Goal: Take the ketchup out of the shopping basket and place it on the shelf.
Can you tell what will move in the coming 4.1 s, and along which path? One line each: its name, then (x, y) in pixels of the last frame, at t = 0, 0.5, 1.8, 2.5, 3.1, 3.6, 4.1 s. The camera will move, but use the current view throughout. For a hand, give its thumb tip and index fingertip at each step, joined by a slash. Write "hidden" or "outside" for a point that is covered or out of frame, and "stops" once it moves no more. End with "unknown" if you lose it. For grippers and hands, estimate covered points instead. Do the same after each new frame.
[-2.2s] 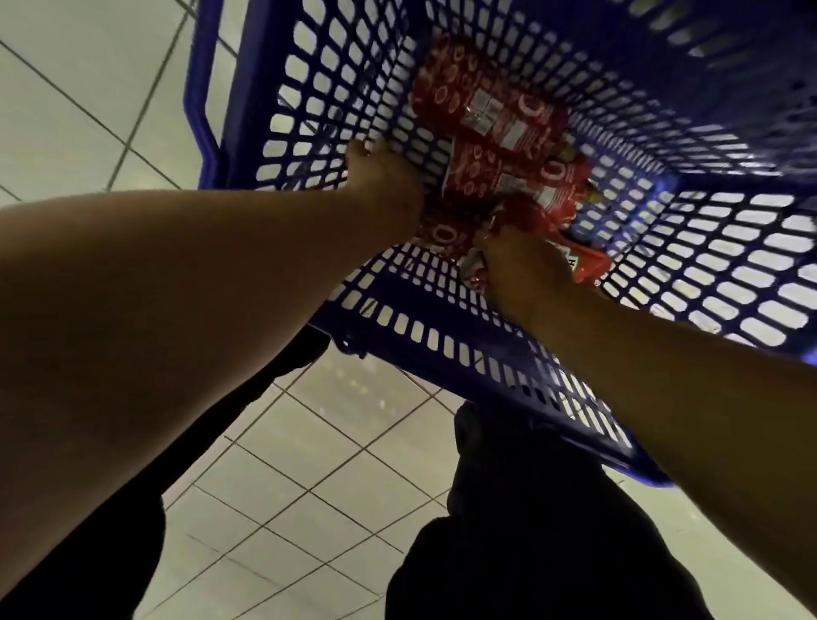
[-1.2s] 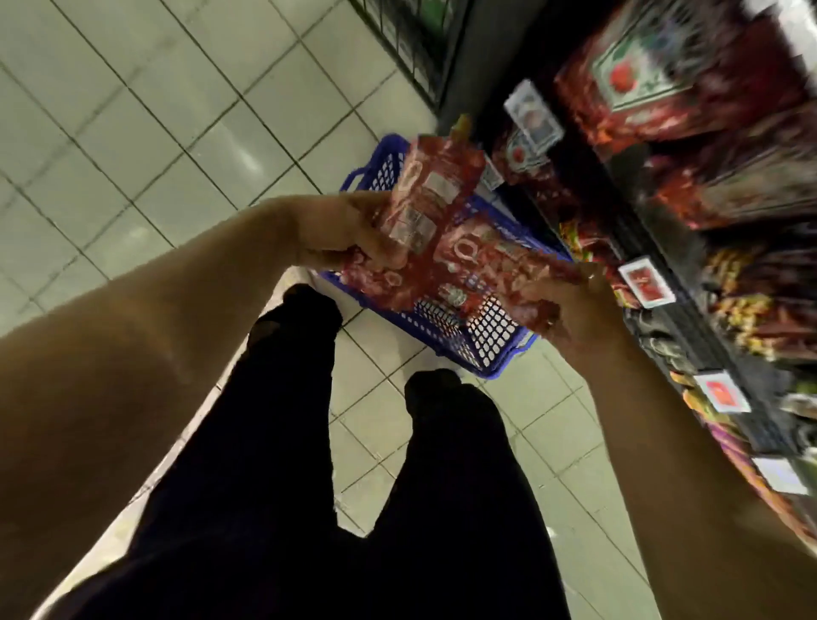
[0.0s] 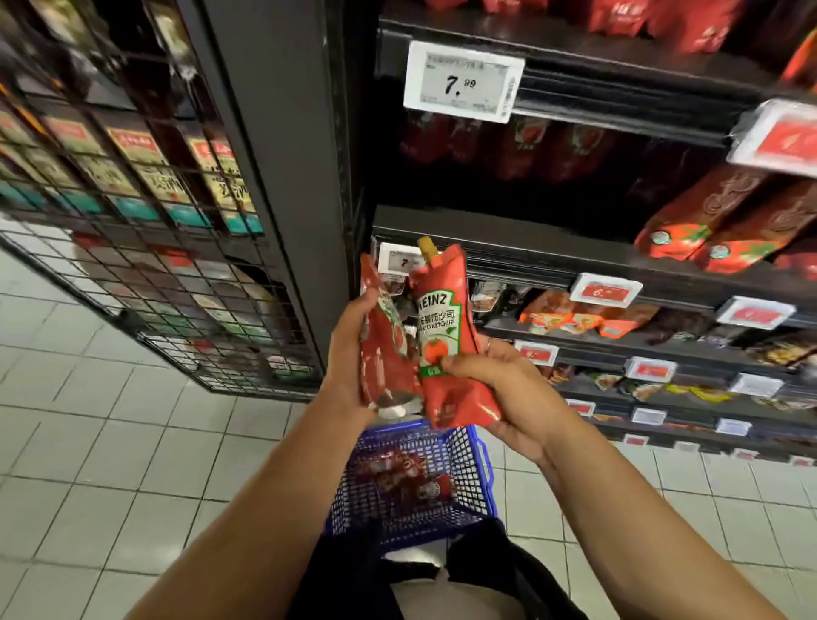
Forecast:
red Heinz ketchup pouch: (387, 345) (454, 325) (440, 148) (434, 148) (429, 146) hidden hidden
red Heinz ketchup pouch: (447, 335) (578, 287) (513, 152) (487, 147) (480, 148) hidden hidden
left hand: (385, 293)/(431, 302) (471, 338)/(446, 313) (437, 193)/(398, 134) (427, 189)/(377, 137) (405, 175)/(386, 146) (392, 281)/(385, 252) (363, 500)/(360, 493)
right hand: (439, 369)/(427, 352) (532, 290)/(502, 296) (485, 162)/(509, 139) (477, 187)/(503, 158) (483, 183)/(494, 160) (546, 330)/(543, 313) (483, 503)/(483, 501)

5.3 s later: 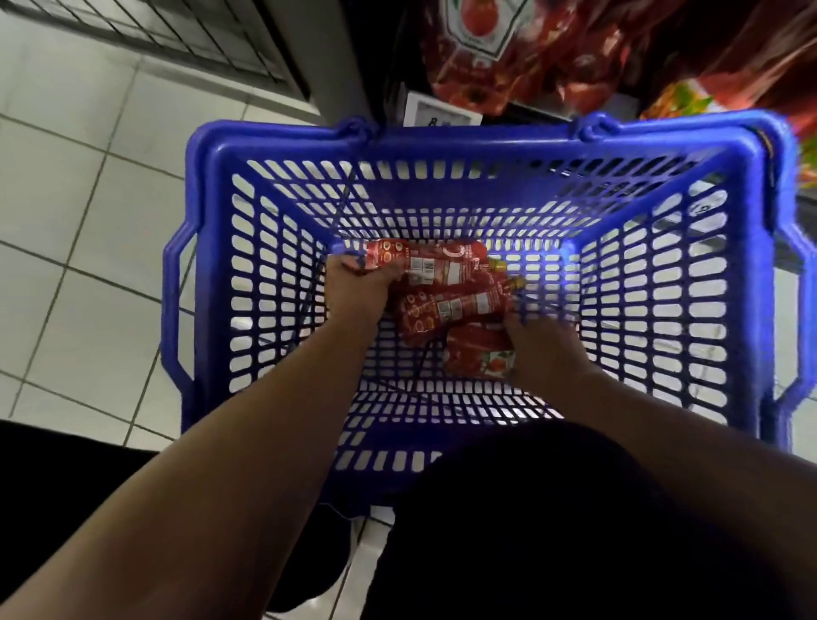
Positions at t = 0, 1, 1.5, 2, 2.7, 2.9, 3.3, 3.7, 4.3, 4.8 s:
red Heinz ketchup pouch: (425, 262) (458, 365) hidden hidden hidden hidden hidden hidden hidden hidden
red Heinz ketchup pouch: (483, 352) outside hidden hidden hidden hidden hidden hidden hidden hidden
left hand: (401, 262)/(368, 262) (427, 433)/(433, 353) unknown
right hand: (504, 370)/(512, 322) (732, 590)/(677, 485) unknown

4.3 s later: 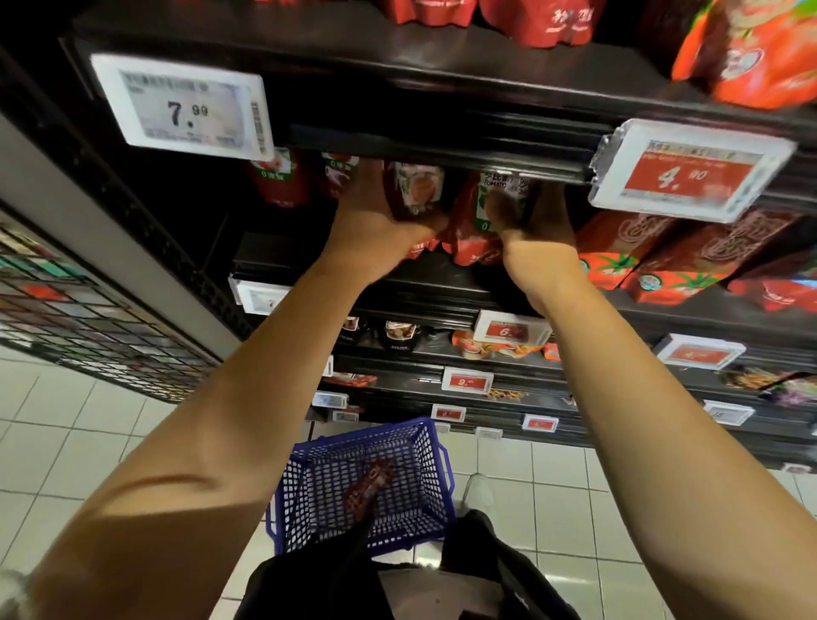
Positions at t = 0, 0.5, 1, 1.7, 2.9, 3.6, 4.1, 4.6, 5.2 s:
red Heinz ketchup pouch: (415, 202) (413, 194) (415, 190) (393, 182) stops
red Heinz ketchup pouch: (489, 215) (488, 204) (488, 196) (468, 191) stops
red Heinz ketchup pouch: (369, 486) (369, 486) (369, 486) (369, 486) (369, 486) (357, 487) (300, 478) (296, 392) (272, 245)
left hand: (443, 220)/(406, 161) (422, 233)/(375, 171) (404, 227)/(358, 174) (361, 282)/(360, 265) (344, 509)/(342, 512) (343, 494)/(338, 494) (275, 486)/(275, 484) (313, 443)/(295, 381) (300, 286)/(279, 237)

